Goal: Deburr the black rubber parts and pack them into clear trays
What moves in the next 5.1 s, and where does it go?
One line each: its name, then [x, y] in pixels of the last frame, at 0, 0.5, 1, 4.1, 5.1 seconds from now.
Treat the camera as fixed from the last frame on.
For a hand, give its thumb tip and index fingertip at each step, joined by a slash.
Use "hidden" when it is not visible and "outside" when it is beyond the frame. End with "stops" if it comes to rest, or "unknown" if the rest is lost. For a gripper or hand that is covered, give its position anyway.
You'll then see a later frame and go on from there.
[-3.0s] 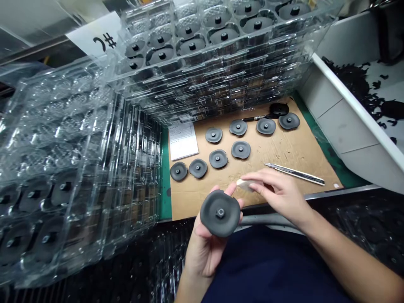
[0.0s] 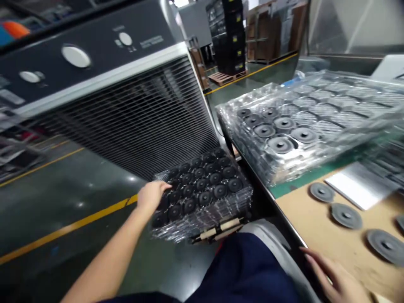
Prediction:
black rubber disc: hidden [160, 191] [171, 195] hidden hidden
left hand: [173, 186]/[171, 186] [159, 185]/[158, 182] [165, 188]/[170, 189] outside [352, 265]/[361, 251]

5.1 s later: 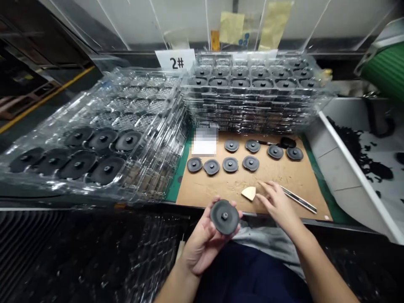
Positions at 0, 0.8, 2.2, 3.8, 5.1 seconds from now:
black rubber disc: [225, 217] [238, 186] [249, 201] [243, 200] [245, 196]
left hand: [215, 226]/[220, 201] [243, 189]/[240, 176] [256, 196]/[256, 188] [237, 193]/[246, 186] [245, 204]/[240, 183]
right hand: [258, 196]/[256, 185] [244, 189]/[233, 183] [260, 183]/[249, 175] [254, 189]/[241, 189] [261, 201]/[254, 187]

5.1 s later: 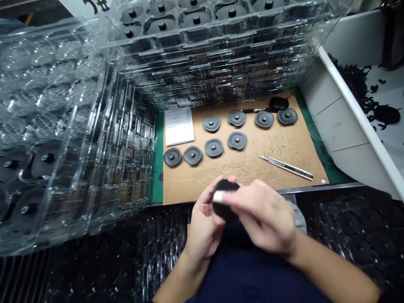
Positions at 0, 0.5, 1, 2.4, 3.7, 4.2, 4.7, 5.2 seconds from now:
black rubber disc: [226, 200] [223, 192] [213, 195] [230, 223] hidden [216, 197] stops
cream wedge sponge: [220, 197] [235, 184] [241, 207] hidden [205, 209] [243, 178] [248, 172] [254, 166]
left hand: [224, 217]/[219, 181] [232, 208]/[211, 175] [224, 209]/[202, 178] [222, 212]/[235, 198] unknown
right hand: [246, 207]/[231, 198] [244, 188]/[236, 171] [241, 200]/[232, 196] [230, 201]/[213, 200] [227, 204]/[208, 202] [244, 176]/[237, 172] [217, 208]/[202, 198] [252, 171]/[244, 161]

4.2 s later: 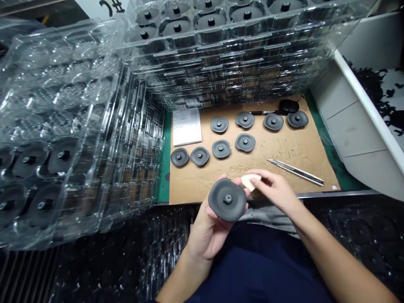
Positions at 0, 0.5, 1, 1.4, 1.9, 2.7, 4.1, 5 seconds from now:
black rubber disc: [227, 199] [226, 200] [225, 200] [222, 195] [215, 197] [210, 199] [255, 239] [257, 225]
cream wedge sponge: [250, 181] [256, 175] [263, 169] [251, 174] stops
silver utility knife: [296, 172] [296, 172] [296, 172] [290, 173] [277, 196] [252, 217] [301, 168] [301, 168]
left hand: [211, 206]/[224, 180] [230, 203]/[225, 177] [208, 209]/[222, 177] [218, 209]/[214, 177] [231, 208]/[187, 185] [228, 204]/[185, 192] [257, 229]/[246, 235] [258, 213]/[248, 221]
right hand: [253, 179]/[245, 175] [231, 212]/[215, 201] [262, 175]/[254, 164] [278, 173]/[276, 162] [268, 192]/[259, 180] [253, 228]/[234, 218] [288, 259]/[281, 247] [276, 232]/[273, 233]

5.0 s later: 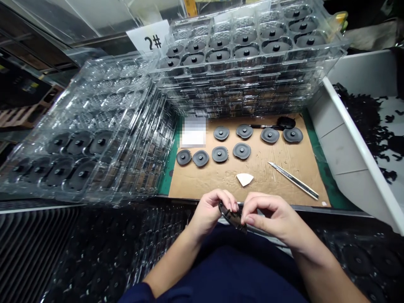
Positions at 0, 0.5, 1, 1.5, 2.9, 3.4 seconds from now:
black rubber disc: [233, 216] [132, 214] outside outside hidden hidden
black rubber disc: [184, 157] [184, 157] [184, 157] [184, 157] [221, 197] [207, 186]
cream wedge sponge: [245, 179] [245, 179] [245, 179] [245, 179] [245, 179] [235, 187]
left hand: [234, 205]/[227, 212] [142, 204]/[139, 206] outside/[1, 135] [156, 218]/[153, 216] [207, 192]/[223, 178] [192, 184]/[201, 170]
right hand: [243, 220]/[243, 223] [264, 190]/[261, 183] [263, 186]/[263, 179] [264, 181]/[262, 189] [227, 183]/[213, 204] [235, 186]/[232, 182]

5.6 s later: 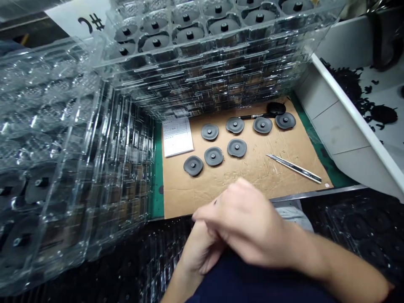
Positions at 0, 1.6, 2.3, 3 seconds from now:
black rubber disc: hidden [222, 213] [232, 223] [234, 213]
cream wedge sponge: hidden [221, 183] [256, 193] [236, 249]
right hand: [223, 209]/[207, 203] [241, 185]/[224, 180] [263, 202]/[251, 186] [248, 256]/[229, 241]

